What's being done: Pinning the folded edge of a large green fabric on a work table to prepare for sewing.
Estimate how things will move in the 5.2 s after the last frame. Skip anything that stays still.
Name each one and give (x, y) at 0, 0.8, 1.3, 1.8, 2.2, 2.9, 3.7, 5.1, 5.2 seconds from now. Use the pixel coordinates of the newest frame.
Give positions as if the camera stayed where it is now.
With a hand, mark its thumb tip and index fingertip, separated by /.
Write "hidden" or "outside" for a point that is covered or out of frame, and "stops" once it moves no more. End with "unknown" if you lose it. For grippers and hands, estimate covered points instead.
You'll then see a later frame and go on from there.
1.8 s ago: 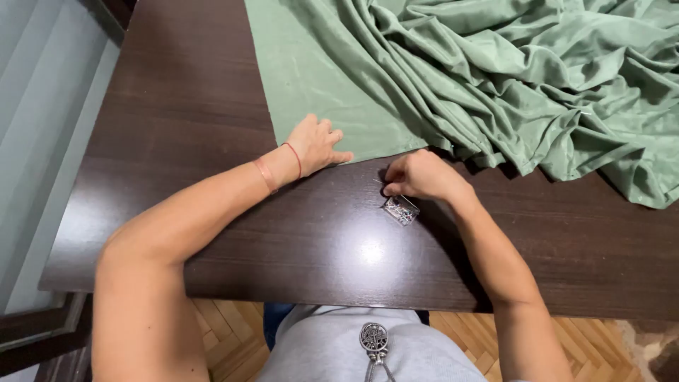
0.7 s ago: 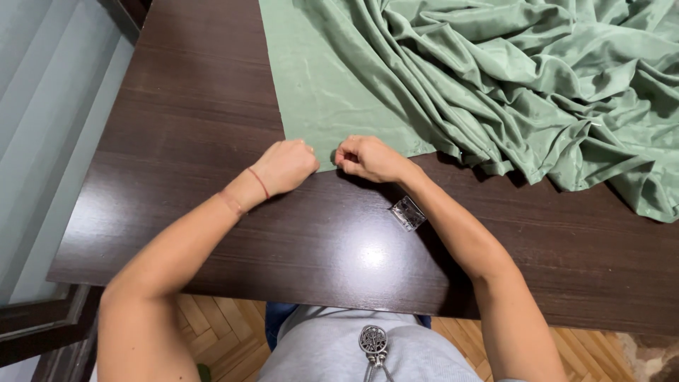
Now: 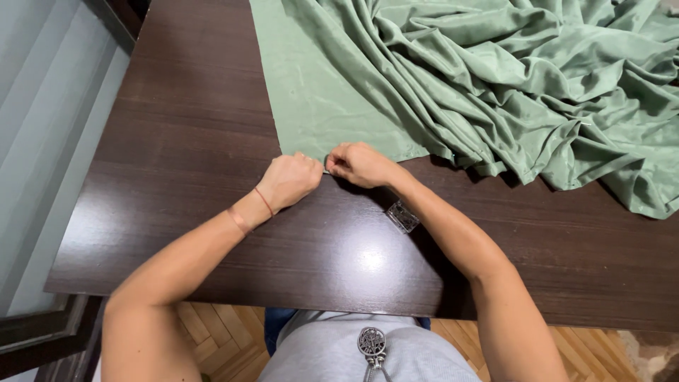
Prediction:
large green fabric: (480, 83) (478, 83) (480, 83) (495, 84) (499, 84) (479, 91) (454, 84) (424, 85) (420, 86)
left hand: (312, 172)/(310, 171) (320, 175)/(312, 181) (321, 176)/(312, 182) (312, 113)/(326, 104) (333, 130)/(333, 133) (304, 81)/(303, 61) (283, 164)/(278, 167) (255, 89)/(249, 90) (274, 104)/(270, 112)
right hand: (330, 171)/(331, 169) (333, 171)/(332, 169) (333, 189)/(324, 162) (371, 194)/(371, 192) (428, 151)/(420, 153) (435, 154)/(440, 156) (418, 109)/(442, 114) (387, 133)/(388, 112) (387, 132)/(388, 113)

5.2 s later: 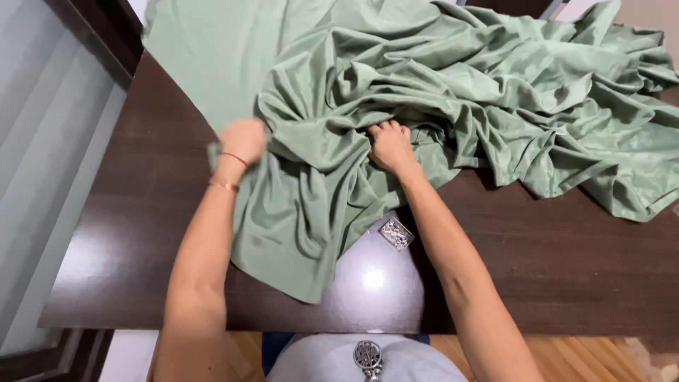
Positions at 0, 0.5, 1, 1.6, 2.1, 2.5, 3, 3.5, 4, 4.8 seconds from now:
left hand: (260, 132)/(256, 139) (253, 125)/(241, 126) (326, 261)/(319, 255) (296, 122)/(304, 106) (371, 154)/(378, 146) (321, 168)/(338, 163) (331, 185)/(335, 181) (334, 175)/(336, 177) (342, 193)/(335, 199) (341, 184)/(333, 188)
right hand: (370, 153)/(370, 134) (366, 138)/(373, 136) (372, 132)/(373, 131) (408, 145)/(412, 125) (439, 152)/(437, 143) (444, 161)/(438, 144) (406, 207)/(398, 191) (423, 225)/(424, 208) (425, 212)/(423, 202) (422, 204)/(419, 198)

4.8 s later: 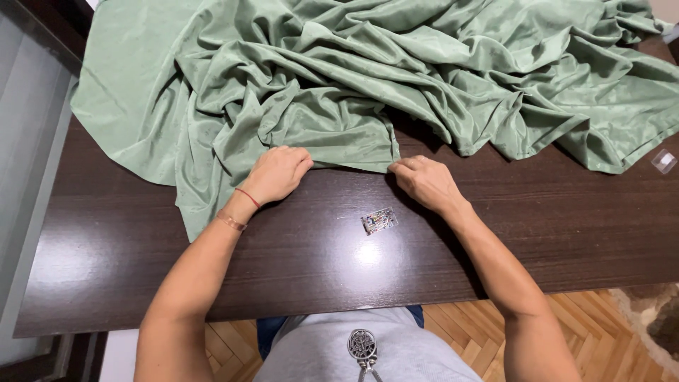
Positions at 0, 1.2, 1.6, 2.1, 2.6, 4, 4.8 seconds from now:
left hand: (311, 161)/(304, 166) (308, 170)/(296, 175) (308, 173)/(297, 172) (313, 181)/(308, 175) (311, 174)/(303, 176) (330, 177)/(327, 178) (383, 176)/(383, 171)

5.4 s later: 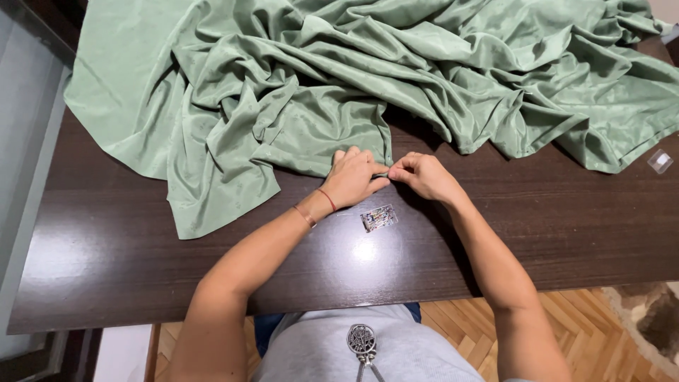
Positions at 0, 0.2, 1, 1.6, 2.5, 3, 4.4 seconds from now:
small clear plastic box of pins: (378, 219) (378, 219) (378, 219) (370, 223) (364, 205) (364, 208) (370, 205)
left hand: (387, 182)/(387, 173) (385, 174)/(381, 173) (386, 176)/(383, 173) (384, 181)/(378, 180) (371, 154)/(373, 155) (369, 155)/(371, 158) (378, 168)/(373, 165)
right hand: (390, 176)/(392, 175) (387, 176)/(392, 176) (389, 178)/(399, 171) (372, 221)/(384, 219) (367, 202)/(375, 202) (366, 208)/(373, 206) (390, 151)/(393, 152)

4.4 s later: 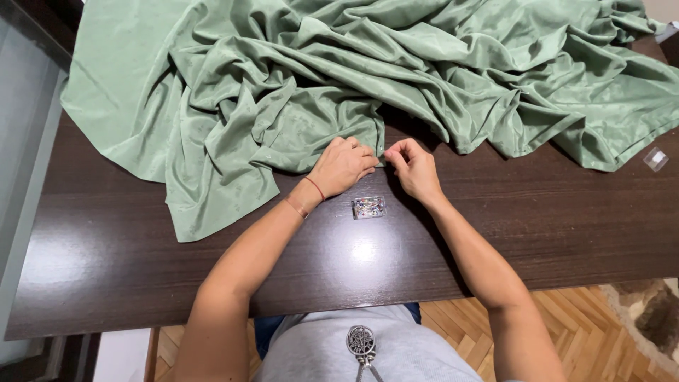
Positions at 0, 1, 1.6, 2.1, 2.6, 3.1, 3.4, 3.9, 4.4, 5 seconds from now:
left hand: (376, 170)/(371, 167) (378, 164)/(375, 162) (376, 166)/(368, 168) (378, 160)/(370, 165) (376, 161)/(372, 164) (356, 178)/(343, 168) (311, 181)/(312, 153) (319, 182)/(316, 171) (319, 173)/(316, 177) (316, 173)/(316, 171)
right hand: (388, 152)/(390, 153) (385, 161)/(392, 163) (383, 172)/(387, 171) (385, 167)/(389, 168) (378, 170)/(386, 167) (392, 176)/(388, 171) (384, 171)/(381, 162) (376, 181)/(374, 176) stops

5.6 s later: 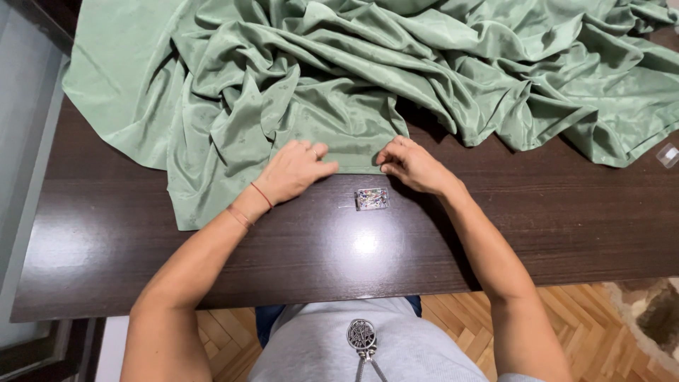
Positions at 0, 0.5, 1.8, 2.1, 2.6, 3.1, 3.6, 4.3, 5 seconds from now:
left hand: (326, 165)/(332, 166) (332, 175)/(334, 172) (338, 173)/(328, 173) (331, 171)/(327, 172) (335, 168)/(329, 168) (331, 166)/(330, 164) (334, 170)/(331, 166) (338, 166)/(325, 166) (271, 154)/(268, 148)
right hand: (379, 170)/(380, 162) (356, 193)/(359, 187) (349, 158)/(348, 157) (348, 158)/(351, 159) (350, 162)/(351, 163) (350, 165)/(352, 165) (352, 163)/(353, 166) (349, 165)/(351, 163) (399, 159)/(401, 145)

